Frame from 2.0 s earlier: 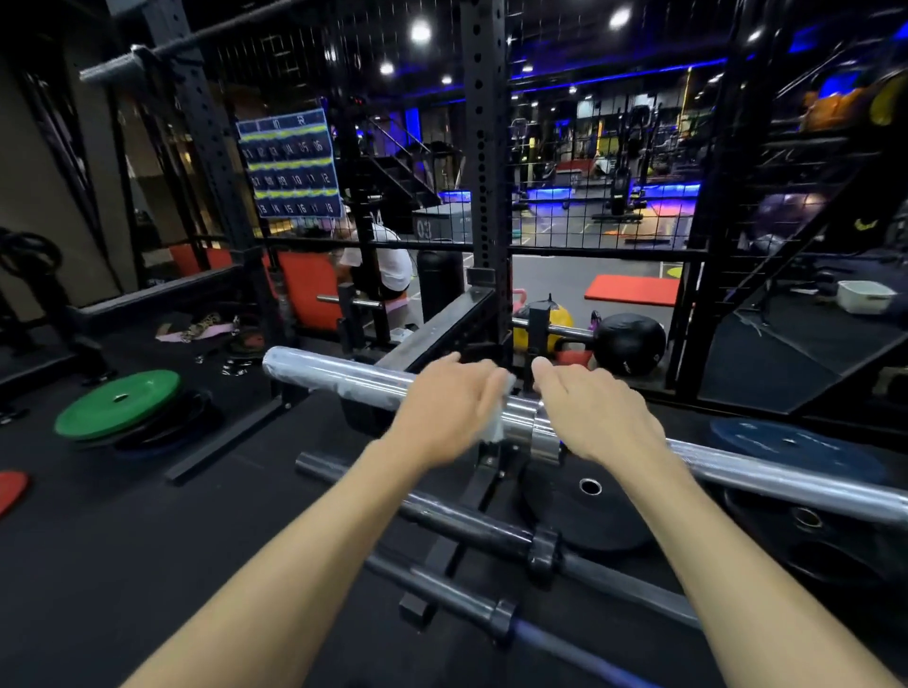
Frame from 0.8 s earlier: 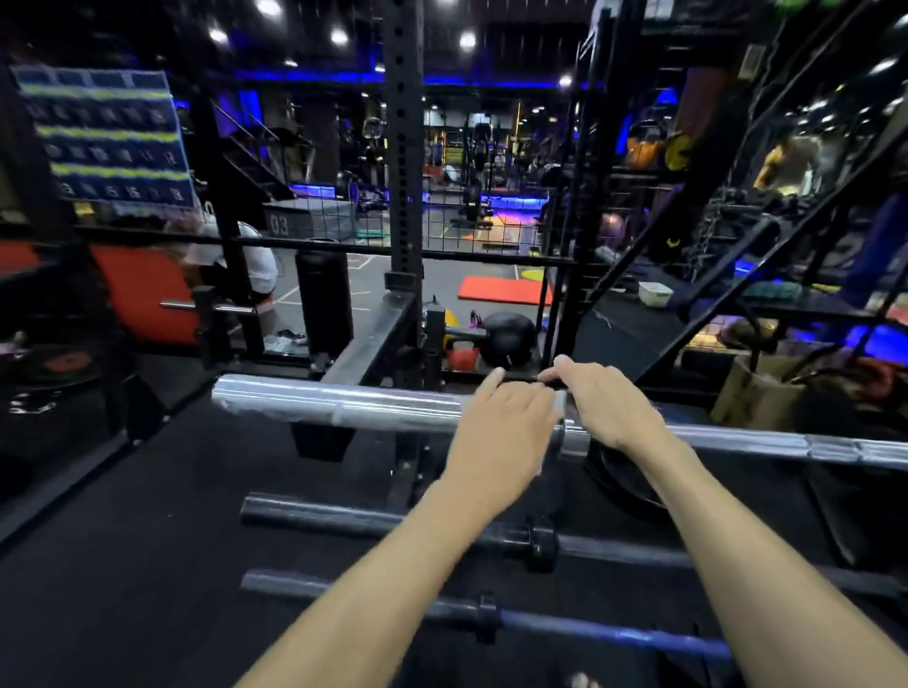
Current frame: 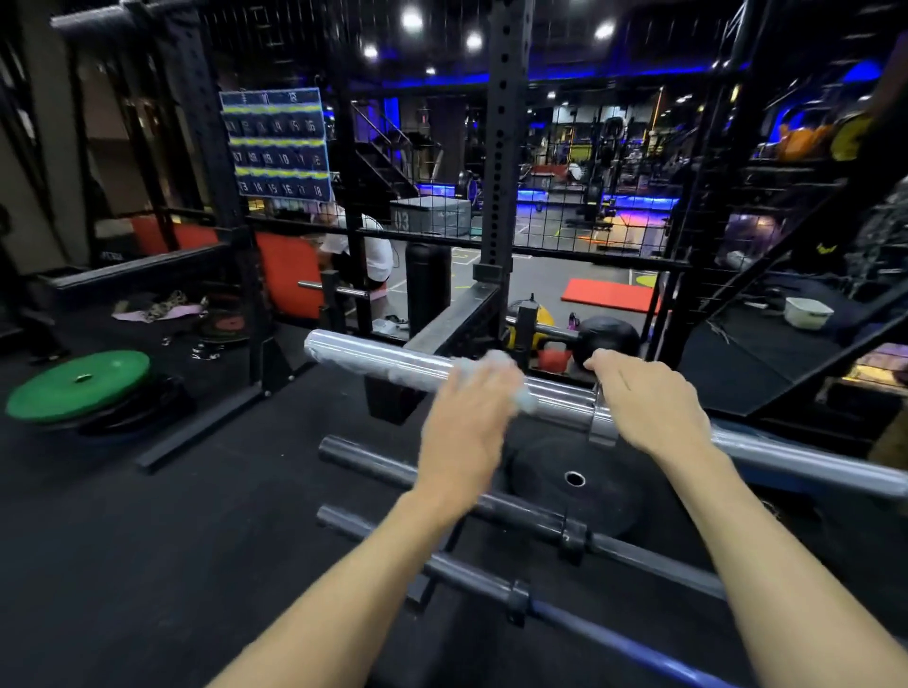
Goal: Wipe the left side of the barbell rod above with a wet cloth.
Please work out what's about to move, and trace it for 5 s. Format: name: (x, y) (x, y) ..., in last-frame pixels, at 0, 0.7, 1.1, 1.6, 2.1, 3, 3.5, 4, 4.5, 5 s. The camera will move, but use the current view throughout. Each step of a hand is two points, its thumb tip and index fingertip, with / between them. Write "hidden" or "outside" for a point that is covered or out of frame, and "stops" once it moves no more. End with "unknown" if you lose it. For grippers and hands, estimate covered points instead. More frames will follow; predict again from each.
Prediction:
light blue wet cloth: (490, 383) (487, 426) (503, 450) (499, 386) (430, 373) (318, 341) (347, 340) (403, 362) (338, 365) (448, 379)
left hand: (504, 400)/(517, 388) (480, 385)/(489, 409) (448, 428)/(472, 433) (367, 349)/(377, 342) (277, 330)/(318, 338) (256, 341)/(314, 344) (262, 333)/(323, 338) (317, 346)/(326, 344) (278, 326)/(325, 343) (281, 337)/(324, 348)
right hand: (612, 362)/(598, 379) (530, 390)/(520, 364) (512, 431)/(515, 436) (480, 400)/(501, 400) (421, 373)/(446, 359) (324, 353)/(323, 311) (316, 349)/(335, 318) (400, 381)/(420, 344) (323, 336)/(326, 340) (457, 410)/(460, 362)

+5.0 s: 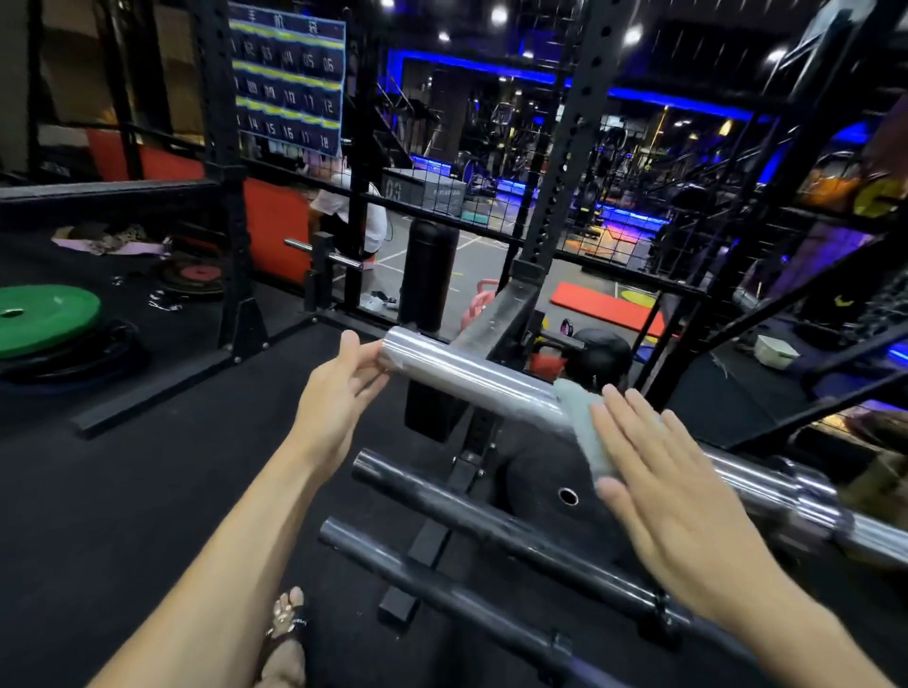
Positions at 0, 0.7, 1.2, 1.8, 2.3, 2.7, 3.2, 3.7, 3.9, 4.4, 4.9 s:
light blue wet cloth: (586, 428) (423, 354) (403, 367) (395, 338) (594, 416) (411, 363) (539, 400) (454, 369) (470, 368) (435, 363) (429, 361)
left hand: (350, 333)/(401, 354) (333, 333)/(393, 348) (323, 327)/(395, 343) (323, 334)/(390, 340) (348, 338)/(398, 339) (336, 328)/(393, 337) (348, 335)/(404, 343) (317, 336)/(385, 348) (332, 333)/(395, 349) (326, 336)/(388, 348) (324, 341)/(385, 349)
right hand: (605, 476)/(599, 408) (501, 404)/(460, 344) (406, 342)/(416, 335) (413, 381)/(391, 320) (577, 462)/(595, 407) (385, 371)/(430, 340) (502, 418)/(552, 394) (457, 409)/(444, 332) (436, 384)/(490, 364) (418, 395)/(437, 347) (410, 385)/(436, 347)

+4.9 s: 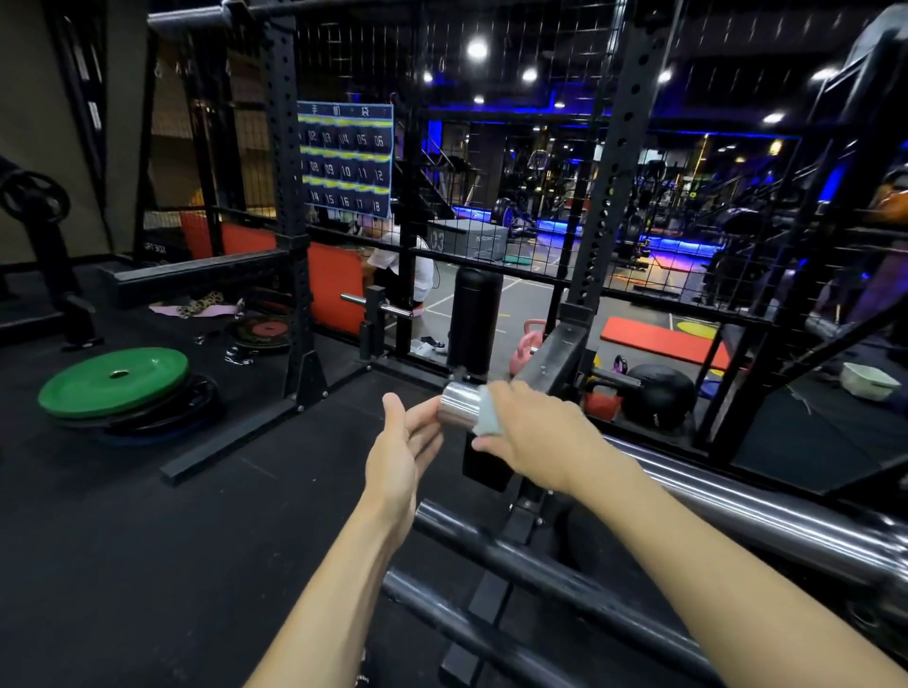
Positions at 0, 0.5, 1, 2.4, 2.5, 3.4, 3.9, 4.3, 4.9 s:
light blue wet cloth: (487, 413) (444, 395) (676, 482) outside outside outside outside outside outside
left hand: (391, 397)/(445, 403) (387, 393)/(448, 403) (413, 395)/(461, 400) outside outside outside outside/(683, 685) (568, 657)/(631, 604) (649, 642)/(622, 675)
right hand: (470, 437)/(492, 399) (434, 406)/(449, 388) (650, 489)/(708, 497) outside outside outside outside outside/(746, 654) (771, 603)/(767, 633)

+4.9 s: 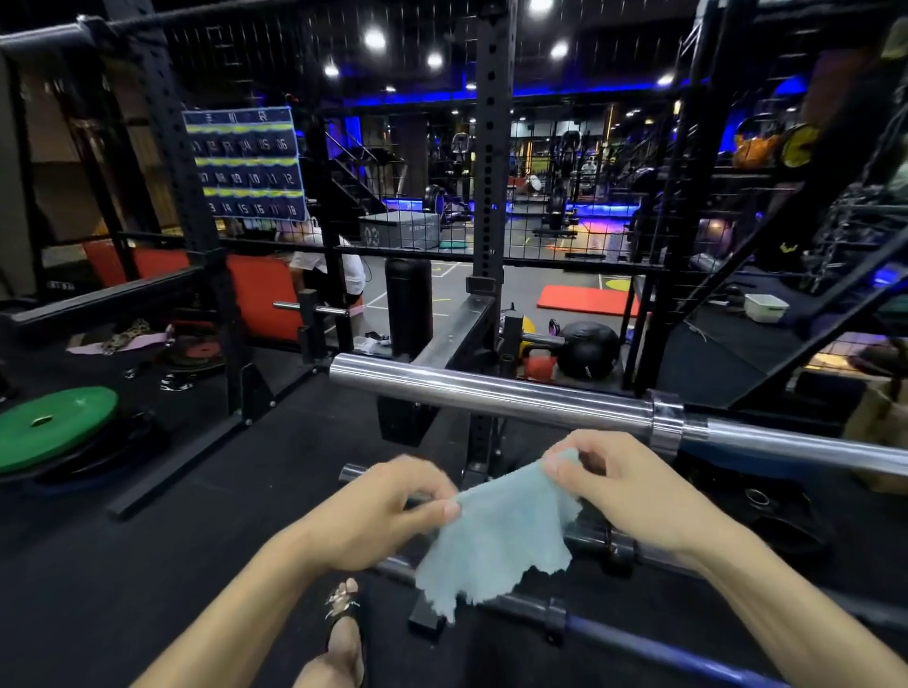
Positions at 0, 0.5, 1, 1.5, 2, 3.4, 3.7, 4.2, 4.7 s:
light blue wet cloth: (499, 536) (541, 403) (419, 386) (396, 393) (414, 405) (426, 393) (450, 418) (397, 403) (360, 390)
left hand: (465, 504)/(449, 531) (485, 395)/(489, 390) (403, 367)/(403, 379) (387, 363)/(378, 382) (407, 362)/(397, 381) (417, 328)/(410, 343) (453, 359)/(439, 388) (401, 337)/(388, 377) (370, 332)/(345, 371)
right hand: (543, 458)/(548, 481) (562, 336)/(563, 344) (568, 369)/(581, 382) (569, 370)/(578, 384) (565, 389)/(570, 383) (542, 438)/(557, 393) (547, 439)/(564, 395) (521, 426)/(549, 391) (538, 436)/(553, 393)

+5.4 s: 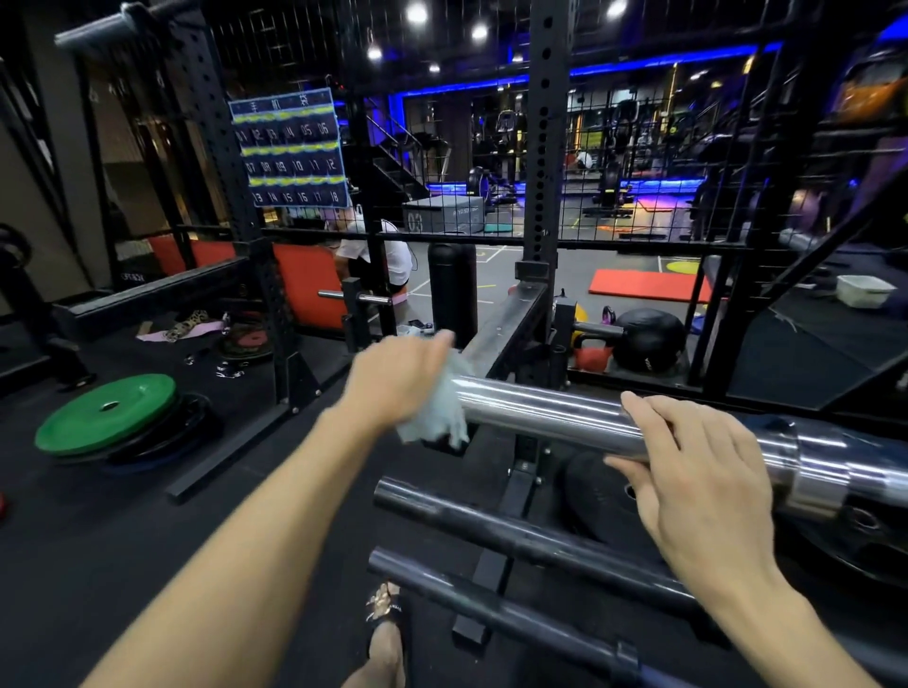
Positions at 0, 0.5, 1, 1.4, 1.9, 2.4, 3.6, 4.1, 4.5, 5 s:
light blue wet cloth: (438, 400) (541, 445) (535, 435) (607, 441) (778, 476) (751, 455) (697, 457) (857, 546) (842, 530) (862, 602)
left hand: (440, 337)/(431, 364) (552, 387)/(547, 400) (556, 356)/(536, 382) (607, 390)/(606, 382) (776, 422)/(754, 457) (764, 364)/(763, 417) (711, 383)/(726, 382) (871, 442)/(840, 470) (836, 435)/(837, 434) (811, 559)/(818, 555)
right hand: (626, 457)/(647, 399) (641, 469)/(642, 411) (724, 489)/(766, 377) (730, 521)/(798, 375) (741, 528)/(815, 347) (747, 518)/(852, 327) outside/(847, 367) (885, 481)/outside (871, 514)/(874, 535) (900, 564)/(904, 532)

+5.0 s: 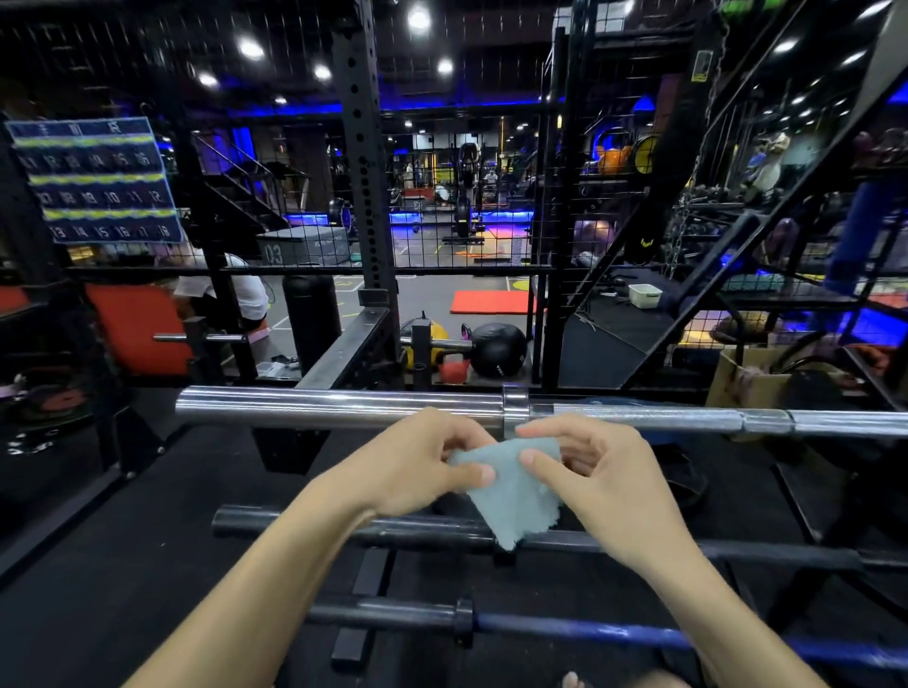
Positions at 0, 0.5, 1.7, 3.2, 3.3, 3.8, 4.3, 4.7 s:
light blue wet cloth: (511, 485) (484, 417) (371, 413) (350, 397) (307, 390) (361, 394) (380, 395) (392, 398)
left hand: (491, 469)/(496, 466) (475, 392)/(458, 405) (352, 429)/(363, 386) (390, 407)/(390, 378) (329, 402)/(334, 381) (367, 399)/(372, 400) (396, 407)/(407, 396) (425, 402)/(437, 401)
right hand: (525, 457)/(520, 437) (484, 416)/(489, 386) (375, 391)/(379, 354) (435, 430)/(459, 398) (437, 430)/(464, 395) (443, 441)/(468, 405) (439, 437)/(469, 387) (465, 445)/(499, 370)

